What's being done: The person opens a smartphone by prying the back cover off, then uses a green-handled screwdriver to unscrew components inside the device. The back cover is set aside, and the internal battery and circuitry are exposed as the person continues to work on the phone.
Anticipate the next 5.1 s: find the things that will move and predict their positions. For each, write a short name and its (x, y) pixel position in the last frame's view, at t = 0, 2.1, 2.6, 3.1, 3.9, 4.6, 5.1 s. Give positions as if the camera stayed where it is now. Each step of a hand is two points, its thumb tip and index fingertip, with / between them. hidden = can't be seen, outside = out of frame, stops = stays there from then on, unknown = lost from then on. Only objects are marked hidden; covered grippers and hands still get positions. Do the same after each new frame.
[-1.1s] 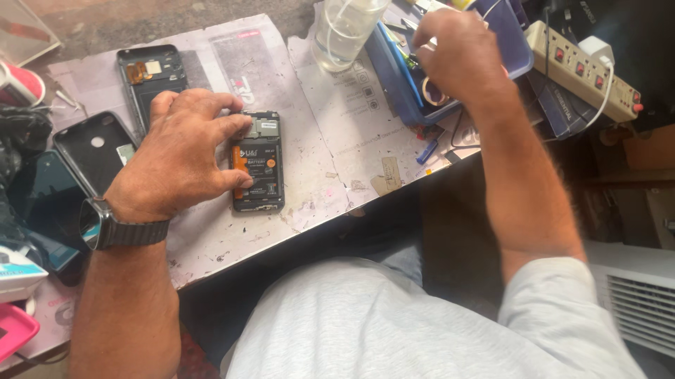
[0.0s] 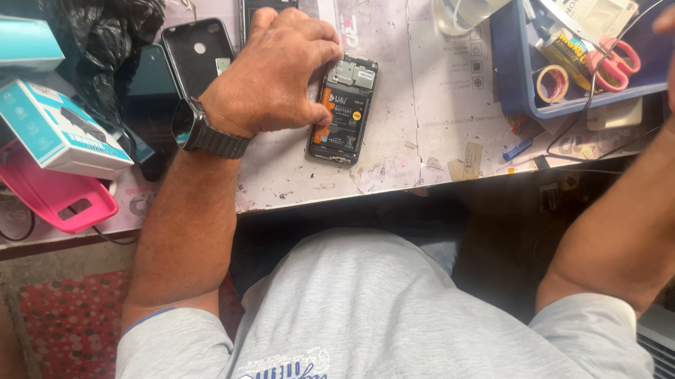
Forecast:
green-handled precision screwdriver: hidden (425, 36) (437, 24) (414, 7) (411, 5) (392, 22) (398, 17)
left hand: (328, 116)/(341, 57) (322, 87)/(320, 52) (323, 95)/(329, 49) (328, 99)/(322, 64) (327, 98)/(324, 61) (325, 95)/(321, 53) (328, 100)/(324, 54)
right hand: (630, 12)/(630, 1) (419, 44)/outside (419, 35)/outside (398, 16)/outside (393, 14)/outside (380, 48)/outside (397, 22)/outside

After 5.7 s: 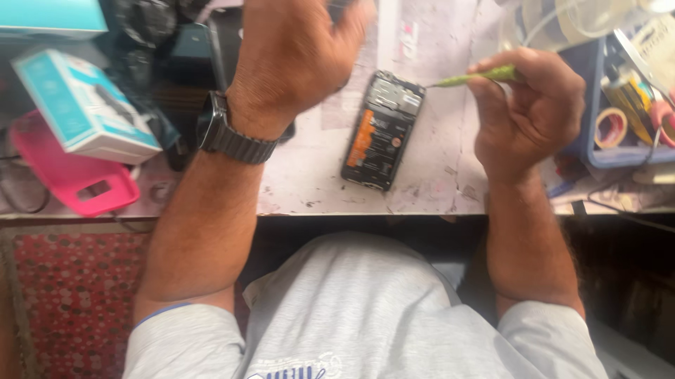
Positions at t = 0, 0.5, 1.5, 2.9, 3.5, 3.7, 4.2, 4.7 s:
green-handled precision screwdriver: (480, 77) (490, 84) (494, 88) (489, 91) stops
left hand: (358, 12)/(342, 17) (351, 11)/outside (376, 54)/(362, 35) (394, 126)/(398, 98) (391, 126)/(400, 82) stops
right hand: (477, 81)/(523, 58) (493, 83)/(544, 64) (491, 88)/(540, 68) (482, 91)/(517, 71) (483, 91)/(518, 72) (486, 91)/(517, 63) (477, 97)/(509, 81) (485, 95)/(520, 72)

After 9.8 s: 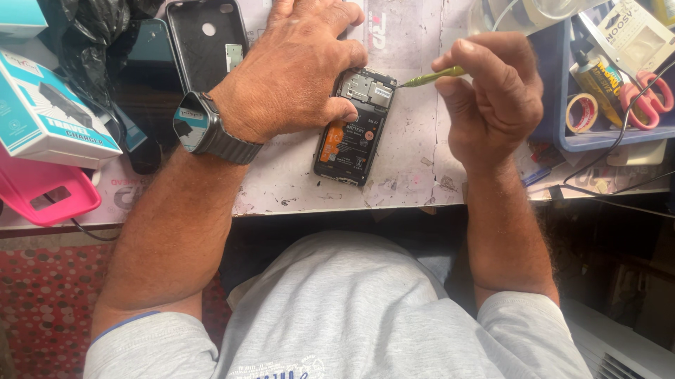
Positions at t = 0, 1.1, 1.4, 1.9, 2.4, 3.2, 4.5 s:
green-handled precision screwdriver: (441, 74) (438, 74) (438, 74) (440, 74) (440, 72) (436, 79) (472, 74)
left hand: (351, 113)/(359, 63) (352, 116)/(358, 65) (351, 115)/(358, 64) (351, 114)/(358, 63) (353, 114)/(360, 63) (354, 116)/(361, 63) (298, 64)/(304, 78)
right hand: (437, 76)/(456, 45) (437, 80)/(463, 38) (436, 76)/(462, 37) (433, 79)/(462, 35) (432, 79)/(461, 36) (428, 86)/(451, 51) (478, 73)/(523, 41)

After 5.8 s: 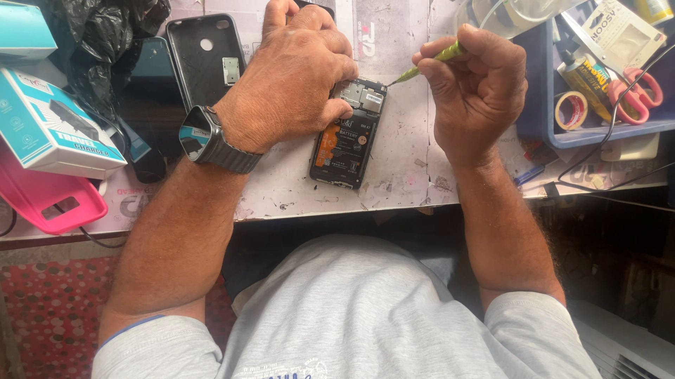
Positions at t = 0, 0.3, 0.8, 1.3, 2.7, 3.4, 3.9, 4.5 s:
green-handled precision screwdriver: (435, 60) (433, 61) (421, 65) (416, 68) (426, 66) (437, 63) (433, 61) (432, 60)
left hand: (350, 111)/(354, 78) (329, 126)/(351, 80) (323, 122)/(350, 79) (322, 110)/(339, 66) (324, 109)/(344, 68) (327, 113)/(345, 71) stops
right hand: (426, 63)/(463, 35) (429, 62)/(461, 31) (410, 66)/(428, 43) (407, 78)/(424, 47) (424, 67)/(441, 50) (443, 61)/(476, 39) (436, 55)/(466, 37) (437, 54)/(467, 34)

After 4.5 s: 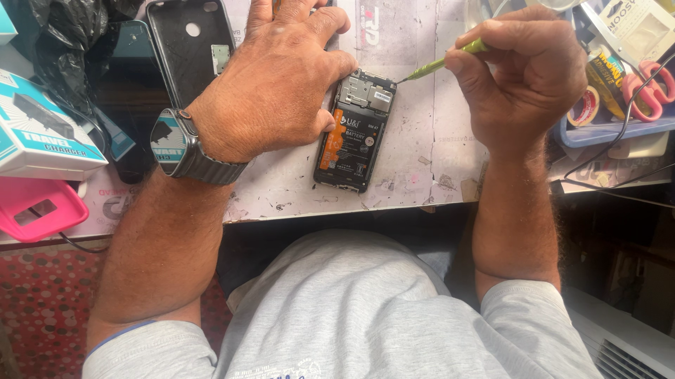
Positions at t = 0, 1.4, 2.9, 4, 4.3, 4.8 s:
right hand: (454, 53)/(490, 31) (445, 68)/(464, 43) (452, 55)/(468, 29) (453, 61)/(468, 33) (455, 61)/(465, 32) (448, 58)/(463, 30)

